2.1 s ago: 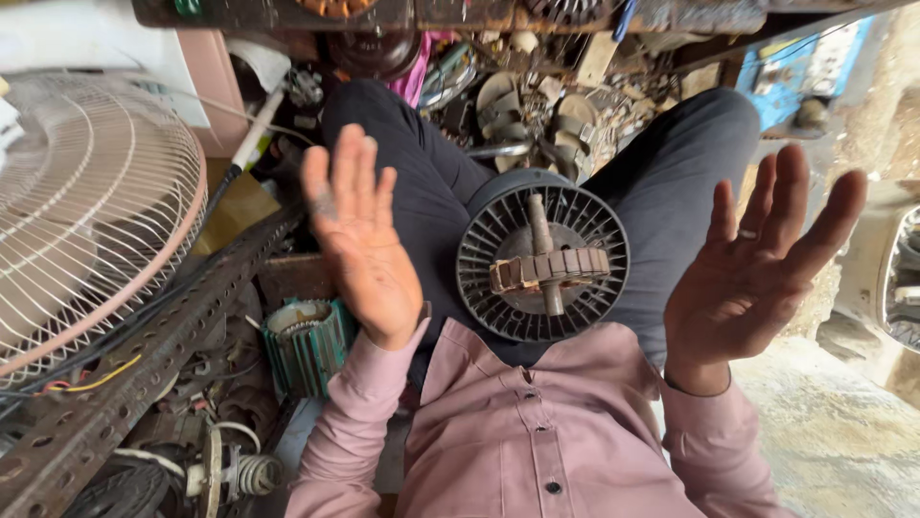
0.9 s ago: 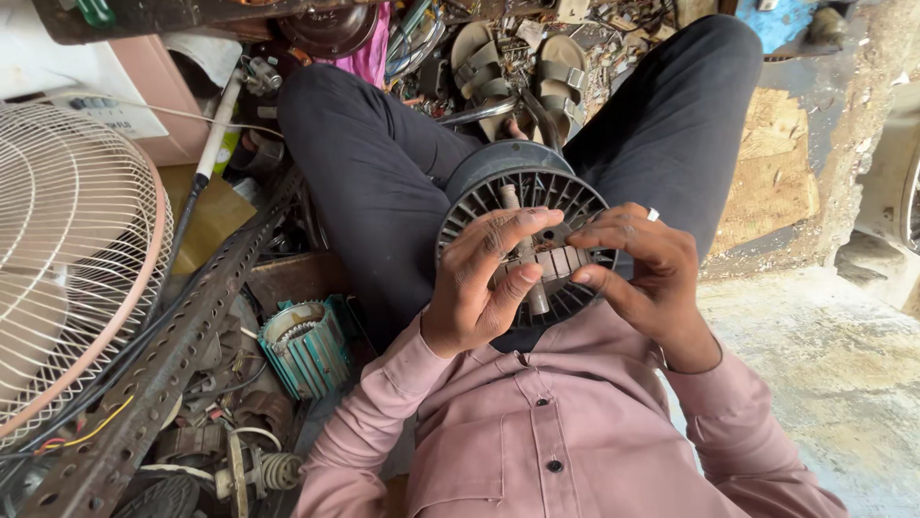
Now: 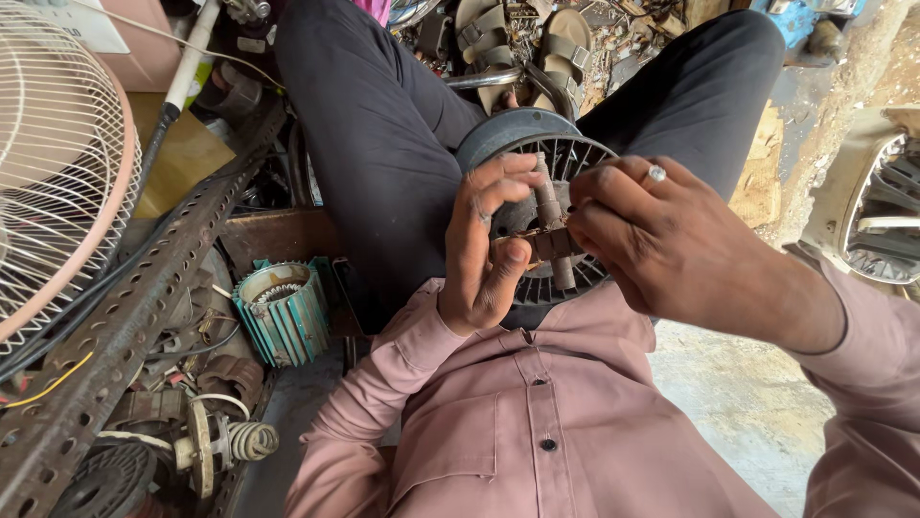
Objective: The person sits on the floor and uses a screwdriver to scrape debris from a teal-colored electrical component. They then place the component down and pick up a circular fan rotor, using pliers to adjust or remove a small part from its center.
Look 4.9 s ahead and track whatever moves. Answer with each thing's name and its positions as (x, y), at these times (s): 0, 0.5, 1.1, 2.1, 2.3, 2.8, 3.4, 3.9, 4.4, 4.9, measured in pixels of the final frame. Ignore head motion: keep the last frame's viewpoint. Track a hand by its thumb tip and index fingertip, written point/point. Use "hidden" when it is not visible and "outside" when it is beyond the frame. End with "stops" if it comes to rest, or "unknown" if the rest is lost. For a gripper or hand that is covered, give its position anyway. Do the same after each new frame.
left hand: (526, 245)/(530, 183) (546, 207)/(542, 197) (552, 262)/(538, 228) (576, 321)/(583, 322) (588, 368)/(594, 372) (461, 289)/(454, 262) (513, 230)/(513, 167) (548, 209)/(560, 149) (567, 217)/(582, 152) (564, 199)/(570, 131)
right hand: (593, 250)/(584, 226) (595, 228)/(589, 208) (586, 275)/(577, 248) (686, 289)/(693, 294) (622, 297)/(626, 271) (575, 298)/(577, 296) (565, 269)/(568, 262) (578, 268)/(582, 267) (587, 272)/(588, 271) (616, 270)/(612, 273)

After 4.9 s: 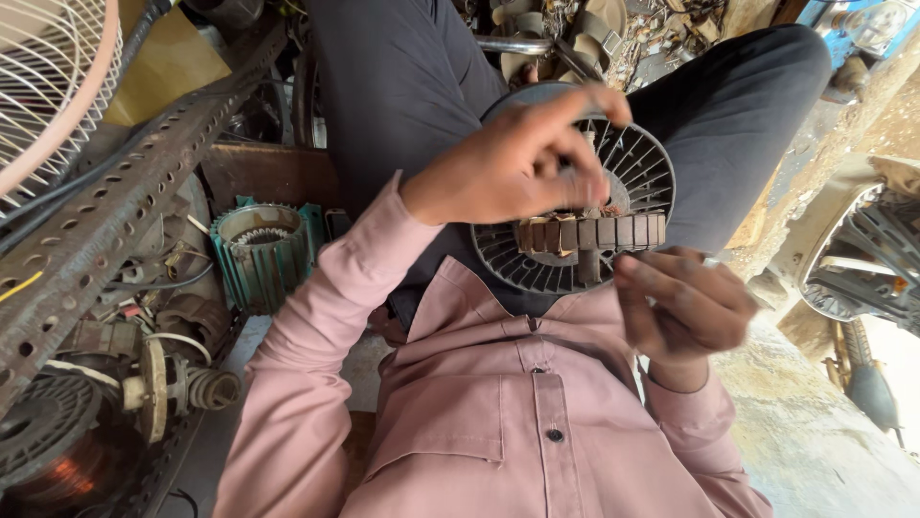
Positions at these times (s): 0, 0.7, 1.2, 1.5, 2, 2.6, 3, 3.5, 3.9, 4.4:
slotted metal fan rotor with shaft: (589, 233) (589, 233) (602, 224) (596, 216) (592, 203) (591, 252) (587, 227) stops
left hand: (599, 180)/(620, 106) (502, 156)/(483, 114) (601, 216)/(569, 144) (589, 206)/(575, 147) (575, 195)/(568, 125) (617, 305)/(545, 150) (602, 276)/(593, 245) (550, 244)/(541, 200) (522, 213)/(494, 170) (576, 206)/(588, 160)
right hand: (633, 264)/(630, 266) (748, 250)/(688, 162) (764, 259)/(665, 180) (647, 290)/(669, 230) (559, 249)/(576, 239) (701, 296)/(696, 222) (730, 280)/(697, 209) (621, 293)/(626, 295) (615, 296)/(625, 296) (615, 278)/(642, 259)

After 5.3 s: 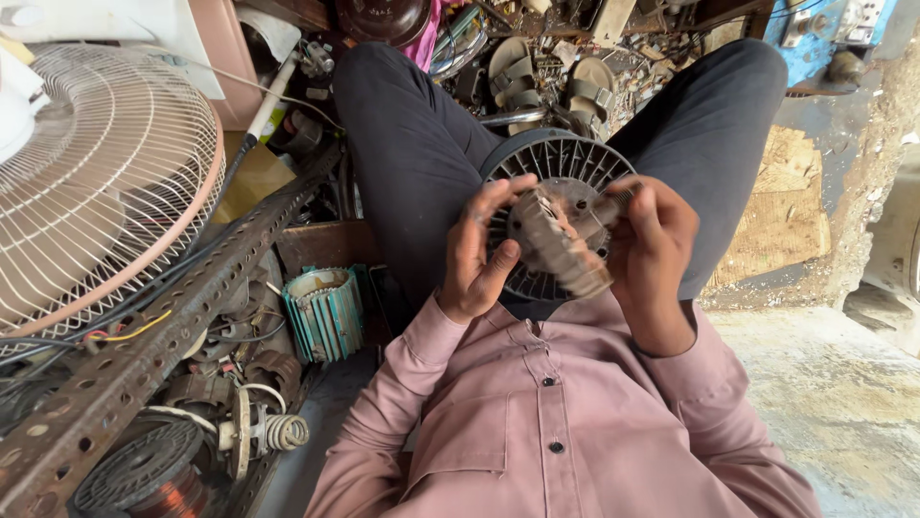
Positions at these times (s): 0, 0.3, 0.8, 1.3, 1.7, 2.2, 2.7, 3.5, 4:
slotted metal fan rotor with shaft: (561, 242) (573, 234) (564, 224) (556, 214) (554, 217) (554, 216) (555, 215) (544, 199) (544, 199)
left hand: (518, 247)/(504, 182) (537, 235)/(521, 179) (563, 243)/(533, 204) (557, 236)/(510, 177) (559, 234)/(512, 187) (540, 239)/(495, 184) (538, 246)/(495, 185) (517, 45)/outside (522, 74)/(538, 56)
right hand: (646, 188)/(615, 191) (611, 162)/(580, 162) (661, 157)/(626, 146) (646, 193)/(613, 185) (642, 193)/(613, 187) (643, 195)/(615, 186) (644, 201)/(637, 177) outside outside

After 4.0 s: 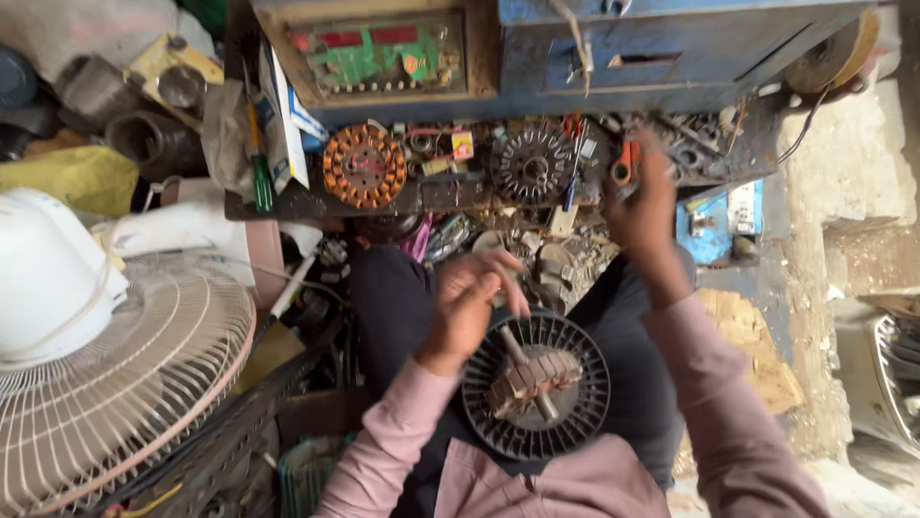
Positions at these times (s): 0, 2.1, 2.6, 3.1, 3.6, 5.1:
left hand: (504, 284)/(514, 270) (501, 274)/(498, 262) (507, 255)/(503, 245) (514, 251)/(510, 238) (520, 269)/(520, 252) (517, 265)/(520, 246)
right hand: (600, 177)/(629, 118) (518, 51)/(526, 38) (523, 3)/outside (570, 24)/(568, 19) (612, 201)/(636, 176) outside

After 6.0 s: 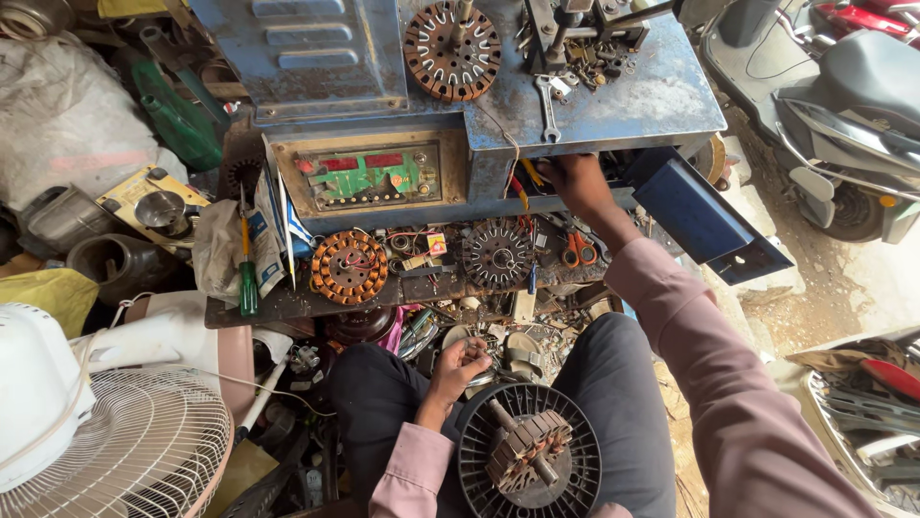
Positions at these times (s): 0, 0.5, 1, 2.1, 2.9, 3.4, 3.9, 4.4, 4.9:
red and yellow handled cutting pliers: (523, 177) (523, 177) hidden (579, 248) outside (756, 20) (759, 20) (688, 314) outside
left hand: (501, 351)/(499, 336) (497, 345)/(494, 333) (494, 335)/(491, 331) (492, 337)/(487, 331) (503, 337)/(501, 332) (503, 341)/(501, 330) (504, 343)/(502, 330) (503, 343)/(502, 327) (533, 452)/(525, 410)
right hand: (528, 158)/(534, 140) (506, 132)/(513, 102) (490, 172)/(499, 154) (598, 257)/(587, 251) outside (755, 26)/outside (748, 32)/outside (684, 342)/(682, 324) outside

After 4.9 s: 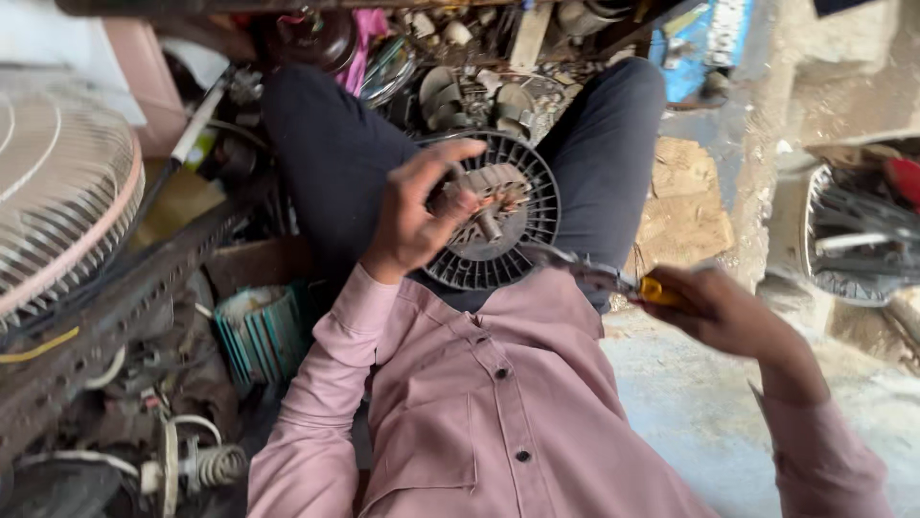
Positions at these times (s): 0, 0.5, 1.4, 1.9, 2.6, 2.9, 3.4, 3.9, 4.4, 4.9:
red and yellow handled cutting pliers: (621, 282) (611, 264) (633, 251) (609, 269) (612, 289) (604, 292) (591, 273) (601, 264) (606, 241) (592, 256)
left hand: (467, 189)/(472, 144) (499, 197)/(493, 148) (487, 285)/(486, 246) (513, 238)/(491, 142) (538, 238)/(501, 138) (537, 243)/(548, 149) (538, 242)/(524, 149) (543, 241)/(522, 144) (545, 224)/(506, 130) (552, 238)/(515, 139)
right hand: (654, 308)/(650, 294) (635, 298)/(636, 277) (652, 286)/(654, 271) (637, 300)/(632, 278) (650, 318)/(641, 293) (638, 319)/(632, 298) (607, 291)/(608, 278) (607, 287)/(607, 264) (617, 273)/(606, 270) (580, 290)/(606, 285)

